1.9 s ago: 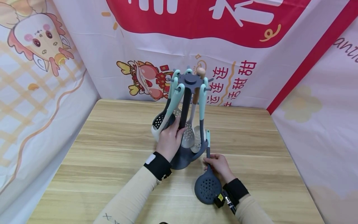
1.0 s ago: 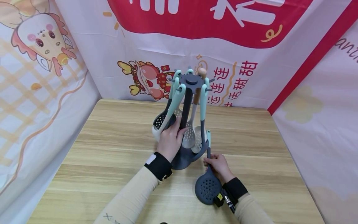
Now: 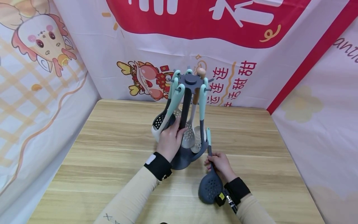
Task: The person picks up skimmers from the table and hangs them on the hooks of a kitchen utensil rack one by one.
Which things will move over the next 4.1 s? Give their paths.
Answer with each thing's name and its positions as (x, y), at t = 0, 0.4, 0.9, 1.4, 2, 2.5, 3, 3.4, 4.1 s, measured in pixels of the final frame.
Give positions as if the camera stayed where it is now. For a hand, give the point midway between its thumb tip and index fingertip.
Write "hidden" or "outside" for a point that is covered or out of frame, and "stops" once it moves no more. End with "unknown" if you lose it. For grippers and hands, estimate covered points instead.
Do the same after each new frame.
dark gray skimmer with mint handle: (212, 167) (214, 163) (214, 157) (215, 153) (215, 151) (216, 148) (216, 145) (217, 143) (210, 141)
right hand: (205, 156) (206, 152) (209, 147) (210, 144) (210, 143) (211, 142) (210, 142) (210, 140) (203, 142)

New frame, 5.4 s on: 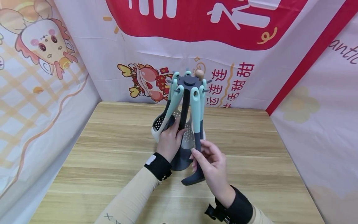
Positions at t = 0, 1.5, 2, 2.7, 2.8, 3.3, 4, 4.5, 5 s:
dark gray skimmer with mint handle: (197, 142) (196, 140) (194, 138) (193, 135) (193, 134) (192, 131) (191, 129) (191, 128) hidden
right hand: (191, 146) (189, 144) (188, 142) (186, 141) (186, 140) (185, 138) (184, 135) (184, 134) unknown

